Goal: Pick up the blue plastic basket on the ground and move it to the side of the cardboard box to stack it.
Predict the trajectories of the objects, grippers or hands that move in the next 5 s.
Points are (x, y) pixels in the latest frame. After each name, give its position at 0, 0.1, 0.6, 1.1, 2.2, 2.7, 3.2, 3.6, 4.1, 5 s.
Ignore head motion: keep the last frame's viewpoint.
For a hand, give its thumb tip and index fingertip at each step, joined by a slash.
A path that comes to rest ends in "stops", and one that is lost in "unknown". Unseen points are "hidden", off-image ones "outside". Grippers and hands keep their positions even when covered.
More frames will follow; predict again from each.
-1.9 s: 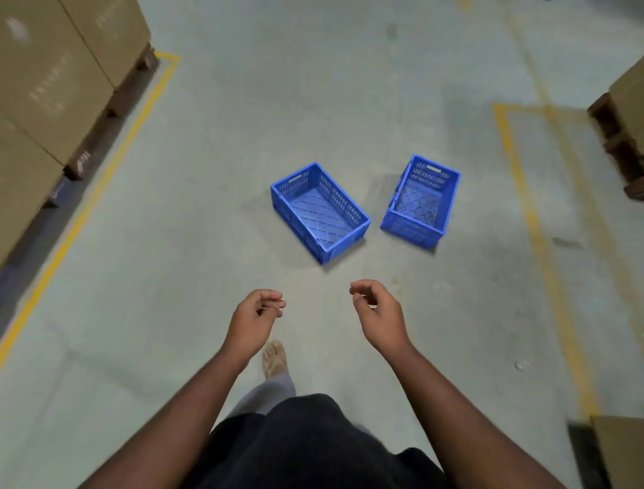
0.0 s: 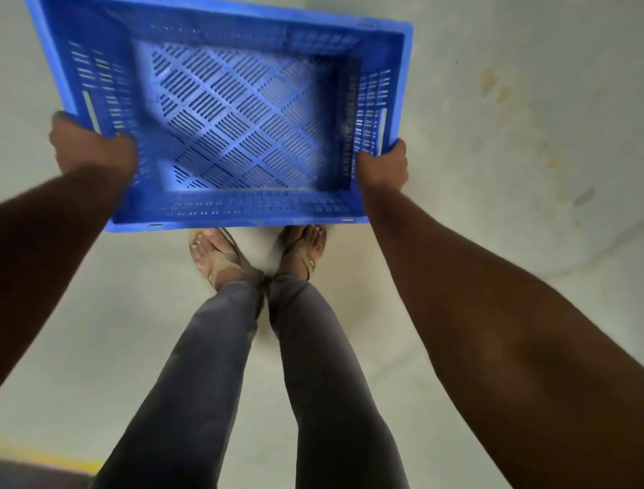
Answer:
blue plastic basket: (236, 119) (239, 122) (389, 257) hidden outside outside outside outside outside outside
left hand: (109, 135)/(74, 127) (115, 147)/(91, 138) (36, 272)/(21, 233) unknown
right hand: (365, 153)/(380, 146) (377, 155)/(388, 152) (597, 382)/(611, 365) outside outside outside outside outside outside outside

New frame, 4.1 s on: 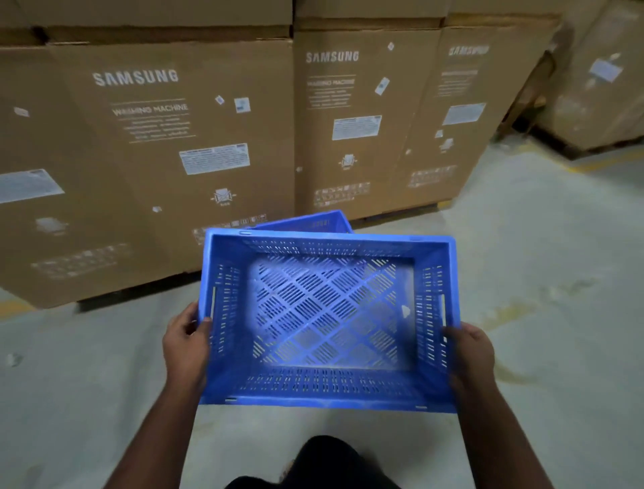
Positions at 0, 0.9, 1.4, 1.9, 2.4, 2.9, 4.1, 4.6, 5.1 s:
blue plastic basket: (330, 318) (303, 234) (302, 247) (298, 248) (293, 241) (299, 253) (301, 262) (301, 250) (317, 237)
left hand: (209, 322)/(205, 305) (236, 220)/(234, 214) (237, 217)/(240, 214) (245, 231)/(235, 223) (238, 226)/(230, 217) (242, 242)/(233, 231) (244, 245)/(232, 235) (250, 246)/(229, 242) (222, 301)/(222, 290)
right hand: (439, 332)/(438, 327) (368, 183)/(367, 188) (354, 190)/(352, 190) (360, 205)/(360, 200) (355, 204)/(357, 199) (363, 216)/(366, 211) (365, 223)/(370, 218) (359, 217)/(375, 210) (287, 259)/(283, 256)

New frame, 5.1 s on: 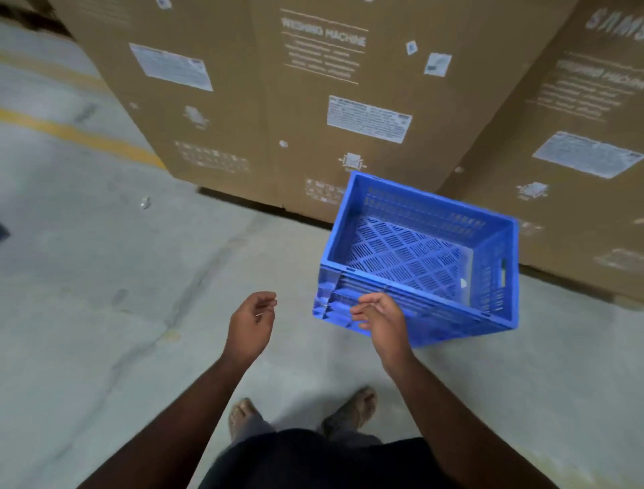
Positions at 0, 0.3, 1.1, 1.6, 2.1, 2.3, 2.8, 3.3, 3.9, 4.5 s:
left hand: (268, 312)/(275, 300) (110, 358)/(117, 348) outside outside outside outside outside outside outside outside
right hand: (364, 310)/(361, 306) (213, 331)/(205, 326) outside outside outside outside outside outside outside outside

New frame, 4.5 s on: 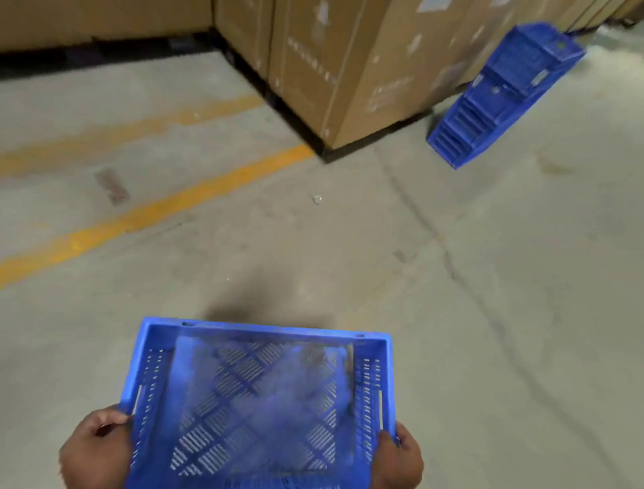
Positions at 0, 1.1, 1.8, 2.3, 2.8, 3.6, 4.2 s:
blue plastic basket: (260, 413) outside outside outside outside outside outside
left hand: (137, 413)/(132, 415) (171, 430)/(131, 483) (606, 197)/outside (618, 112)/(637, 102) outside outside outside
right hand: (375, 434)/(375, 426) outside outside outside outside outside outside

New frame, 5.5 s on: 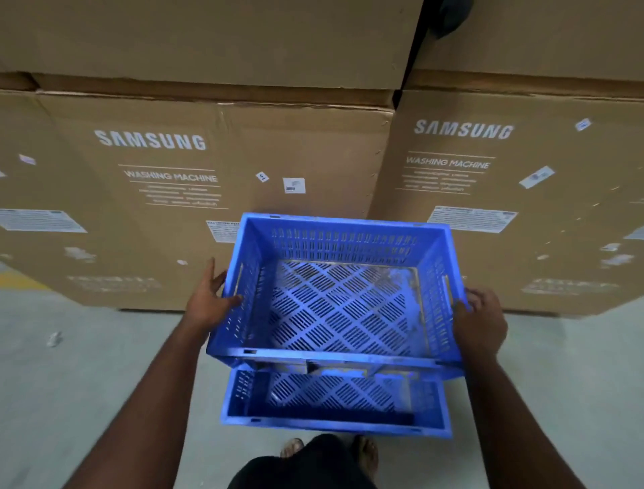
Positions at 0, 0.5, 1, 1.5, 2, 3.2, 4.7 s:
blue plastic basket: (342, 297) (346, 279) (342, 290) (342, 292) (342, 298) (341, 310) (344, 347)
left hand: (239, 300)/(219, 264) (240, 293)/(236, 285) (233, 310)/(229, 303) (230, 311)/(230, 305) (229, 323)/(227, 319) (225, 328)/(223, 320) (219, 363)/(212, 349)
right hand: (462, 304)/(468, 291) (449, 303)/(463, 273) (451, 319)/(464, 285) (450, 322)/(465, 287) (454, 319)/(467, 282) (454, 339)/(470, 302) (458, 375)/(478, 332)

